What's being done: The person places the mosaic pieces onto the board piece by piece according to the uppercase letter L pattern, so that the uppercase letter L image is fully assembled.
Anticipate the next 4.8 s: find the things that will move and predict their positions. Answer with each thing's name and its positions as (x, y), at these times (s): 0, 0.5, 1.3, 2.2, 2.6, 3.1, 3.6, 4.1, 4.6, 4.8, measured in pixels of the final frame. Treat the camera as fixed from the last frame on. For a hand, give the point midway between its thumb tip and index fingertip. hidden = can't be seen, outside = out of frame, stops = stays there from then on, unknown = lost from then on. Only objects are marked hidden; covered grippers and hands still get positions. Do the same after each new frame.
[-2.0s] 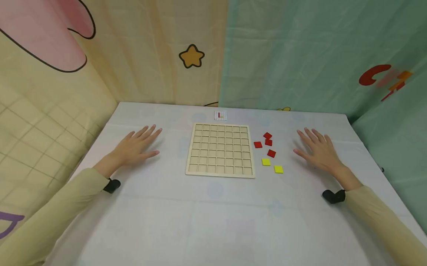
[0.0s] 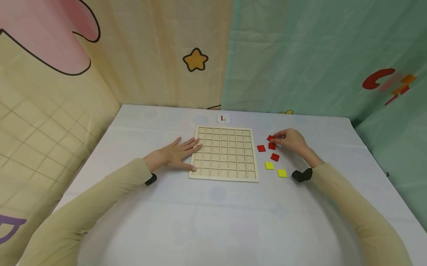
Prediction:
red square tile: (270, 138) (270, 137) (251, 131) (222, 132) (217, 135) stops
right hand: (273, 140) (272, 139) (252, 132) (222, 133) (216, 135) (215, 137) (221, 133) (240, 129) (261, 134) (268, 137)

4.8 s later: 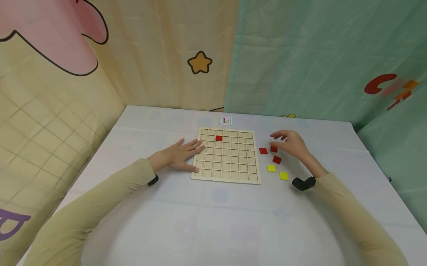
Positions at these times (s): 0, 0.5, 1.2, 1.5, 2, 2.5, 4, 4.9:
red square tile: (274, 149) (273, 149) (274, 148) (272, 147) (259, 144) (240, 140) (219, 145) (219, 145)
right hand: (270, 140) (277, 149) (277, 150) (276, 148) (261, 145) (242, 141) (221, 143) (253, 141)

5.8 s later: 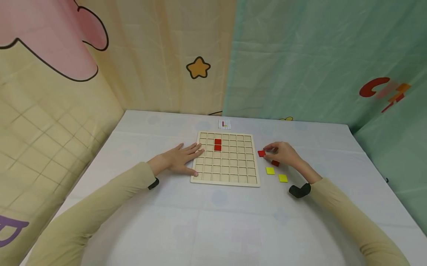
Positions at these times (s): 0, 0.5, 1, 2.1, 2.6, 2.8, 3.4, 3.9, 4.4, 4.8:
red square tile: (262, 154) (262, 154) (262, 150) (232, 150) (221, 152) (219, 153) stops
right hand: (263, 154) (264, 155) (264, 152) (233, 151) (221, 153) (219, 154) (217, 155) (230, 150) (251, 147) (266, 151)

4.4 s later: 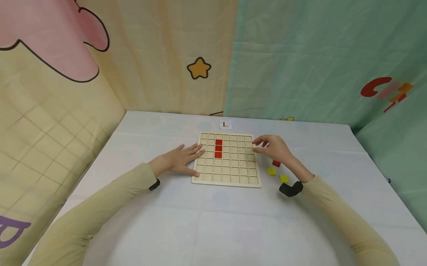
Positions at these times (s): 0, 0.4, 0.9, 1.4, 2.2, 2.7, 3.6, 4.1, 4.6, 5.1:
red square tile: (276, 163) (276, 163) (276, 163) (277, 163) (276, 162) (265, 156) (236, 157) (223, 159) (219, 161) (218, 162)
right hand: (252, 147) (267, 151) (278, 161) (280, 166) (279, 165) (268, 159) (237, 159) (224, 161) (220, 162) (219, 163)

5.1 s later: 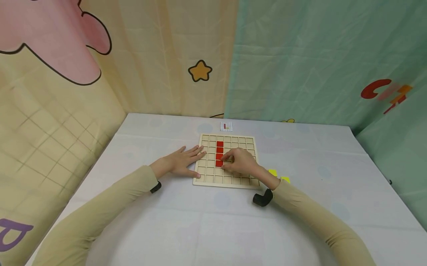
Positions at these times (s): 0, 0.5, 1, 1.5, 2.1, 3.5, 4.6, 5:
yellow square tile: (273, 172) (273, 172) (273, 172) (273, 172) (273, 172) (253, 161) (229, 163) (228, 164)
right hand: (220, 164) (230, 161) (254, 158) (272, 163) (275, 175) (255, 164) (229, 165) (228, 165)

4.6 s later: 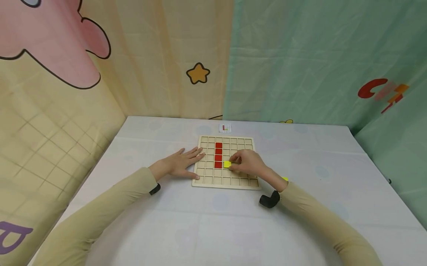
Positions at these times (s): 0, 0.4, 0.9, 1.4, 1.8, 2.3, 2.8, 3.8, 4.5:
yellow square tile: (286, 179) (286, 179) (286, 179) (286, 179) (286, 179) (285, 180) (285, 181) (258, 167) (239, 163)
right hand: (228, 166) (227, 166) (237, 164) (260, 161) (276, 169) (284, 183) (286, 184) (259, 169) (238, 165)

